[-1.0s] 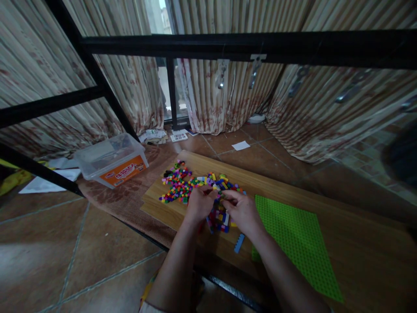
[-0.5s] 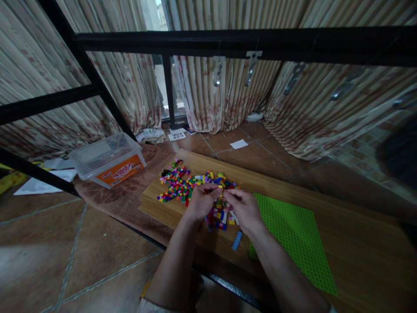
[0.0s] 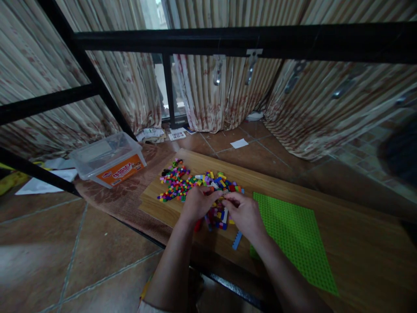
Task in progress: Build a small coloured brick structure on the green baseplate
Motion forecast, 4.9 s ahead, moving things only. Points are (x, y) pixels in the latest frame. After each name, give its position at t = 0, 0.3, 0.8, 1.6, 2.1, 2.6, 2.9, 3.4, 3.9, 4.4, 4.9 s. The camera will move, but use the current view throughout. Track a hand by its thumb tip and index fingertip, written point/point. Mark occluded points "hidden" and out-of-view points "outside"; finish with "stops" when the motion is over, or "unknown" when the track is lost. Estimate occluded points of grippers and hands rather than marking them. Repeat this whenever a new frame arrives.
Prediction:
small pink brick: hidden hidden hidden hidden hidden hidden hidden hidden hidden (222, 211) (229, 205)
left hand: (221, 191)/(216, 202) (218, 180)/(221, 191) (225, 184)/(225, 196) (230, 191)/(225, 201) (221, 194)/(216, 204) (220, 186)/(219, 200) (223, 186)/(224, 201) (218, 186)/(218, 199) (214, 191)/(212, 194) (207, 184)/(206, 193) (235, 198)/(231, 202)
right hand: (224, 201)/(221, 201) (217, 201)/(217, 190) (226, 196)/(221, 192) (229, 191)/(225, 196) (225, 201)/(223, 205) (217, 206)/(216, 195) (220, 201)/(215, 196) (229, 197)/(227, 193) (225, 207)/(220, 205) (222, 209)/(220, 208) (231, 199)/(230, 198)

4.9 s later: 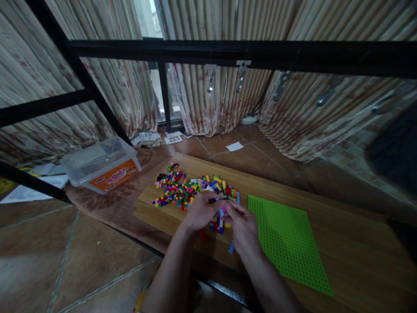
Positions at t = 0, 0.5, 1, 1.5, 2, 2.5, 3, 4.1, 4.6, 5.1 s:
green baseplate: (284, 240) (284, 240) (284, 240) (284, 240) (284, 240) (297, 239) (302, 242) stops
long light blue brick: (232, 247) (232, 247) (232, 247) (233, 244) (226, 237) stops
left hand: (230, 201)/(227, 205) (229, 207)/(228, 213) (219, 213)/(219, 216) (212, 199)/(206, 210) (194, 189)/(192, 198) (206, 192)/(205, 195) (221, 207)/(224, 207) (224, 207)/(225, 214) (210, 211)/(210, 209) (231, 197)/(230, 194)
right hand: (227, 202)/(226, 202) (227, 203)/(225, 202) (225, 215)/(221, 214) (238, 237)/(237, 240) (237, 229)/(233, 228) (279, 260)/(274, 249) (241, 213)/(235, 207) (234, 212)/(231, 208) (238, 195)/(234, 190) (237, 202)/(231, 194)

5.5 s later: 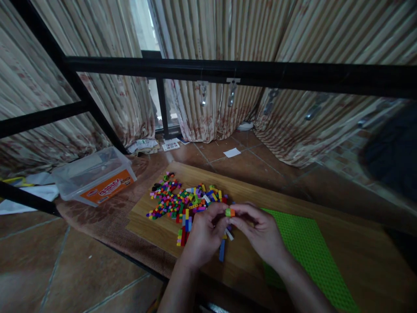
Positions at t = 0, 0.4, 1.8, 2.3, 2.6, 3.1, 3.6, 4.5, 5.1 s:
lime and orange brick piece: (230, 212) (243, 214) (218, 216) hidden hidden hidden hidden hidden hidden
left hand: (230, 217)/(234, 210) (248, 220)/(248, 219) (187, 241)/(185, 236) (186, 245)/(186, 233) (188, 242)/(186, 237) (178, 223)/(181, 226) (191, 207)/(194, 211) (207, 206)/(210, 214) (208, 202)/(218, 209)
right hand: (231, 219)/(228, 213) (245, 218)/(244, 213) (221, 218)/(217, 214) (219, 211)/(214, 211) (199, 222)/(189, 214) (194, 227)/(183, 208) (199, 226)/(203, 206) (220, 212)/(213, 218) (215, 206)/(212, 210)

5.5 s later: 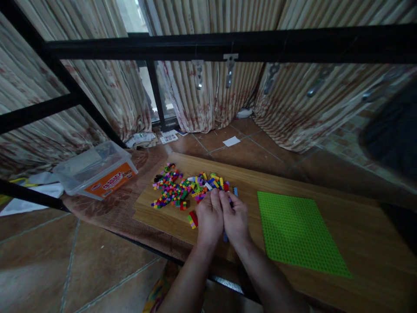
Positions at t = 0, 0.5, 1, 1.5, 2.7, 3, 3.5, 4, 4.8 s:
dark blue brick: hidden hidden (213, 198) (213, 198) (216, 195) (239, 194) (310, 222) (315, 219) (311, 231)
pale grey-blue brick: hidden hidden hidden (208, 198) (210, 199) (198, 199) (240, 206) (283, 219) (288, 225)
left hand: (217, 190)/(225, 200) (193, 187)/(206, 189) (196, 190)/(201, 191) (207, 198)/(209, 198) (209, 188)/(212, 202) (207, 197)/(202, 197) (246, 212)/(246, 198) (282, 223)/(289, 215) (282, 228)/(290, 222)
right hand: (221, 192)/(215, 199) (217, 189)/(214, 193) (212, 202)/(207, 192) (219, 202)/(210, 196) (215, 197)/(213, 193) (236, 195)/(235, 187) (310, 227)/(310, 221) (317, 222)/(309, 215) (316, 235)/(306, 230)

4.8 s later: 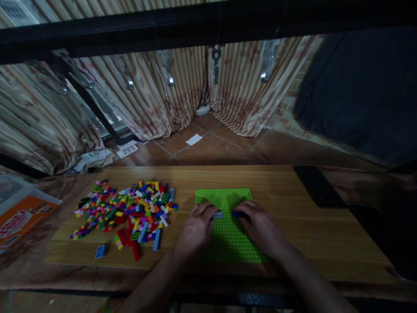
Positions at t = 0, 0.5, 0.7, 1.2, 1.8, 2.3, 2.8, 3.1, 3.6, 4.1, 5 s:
dark blue brick: (237, 214) (228, 209) stops
left hand: (213, 219)/(220, 211) (214, 213)/(219, 208) (215, 212)/(218, 207) (216, 212)/(221, 208) (217, 212)/(221, 208) (217, 212)/(222, 209) (217, 212)/(222, 209) (219, 212)/(222, 209) (217, 208)/(220, 209) (211, 209)/(216, 209) (217, 213)/(219, 212)
right hand: (242, 216)/(233, 214) (232, 212)/(222, 208) (232, 212)/(223, 208) (229, 211)/(223, 209) (229, 209)/(223, 210) stops

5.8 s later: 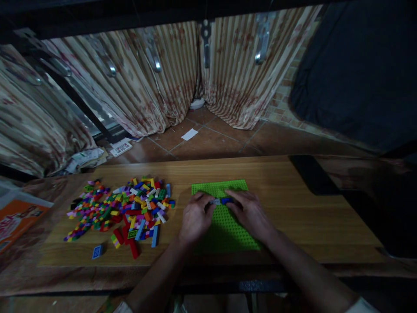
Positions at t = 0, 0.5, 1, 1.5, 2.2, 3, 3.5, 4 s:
dark green brick: (162, 194) (162, 194) (162, 194) (162, 194) (162, 194) hidden hidden (170, 196)
left hand: (214, 205)/(217, 202) (216, 205)/(221, 203) (216, 205)/(220, 204) (215, 207)/(219, 202) (209, 219)/(212, 207) (173, 201)/(178, 200) (165, 199)/(164, 196) (169, 200)/(172, 197)
right hand: (229, 204)/(224, 193) (227, 195)/(226, 192) (221, 199)/(223, 197) (220, 198)/(222, 200) (218, 199)/(218, 203) (222, 201)/(224, 200) (222, 198)/(225, 197) (223, 195)/(224, 196)

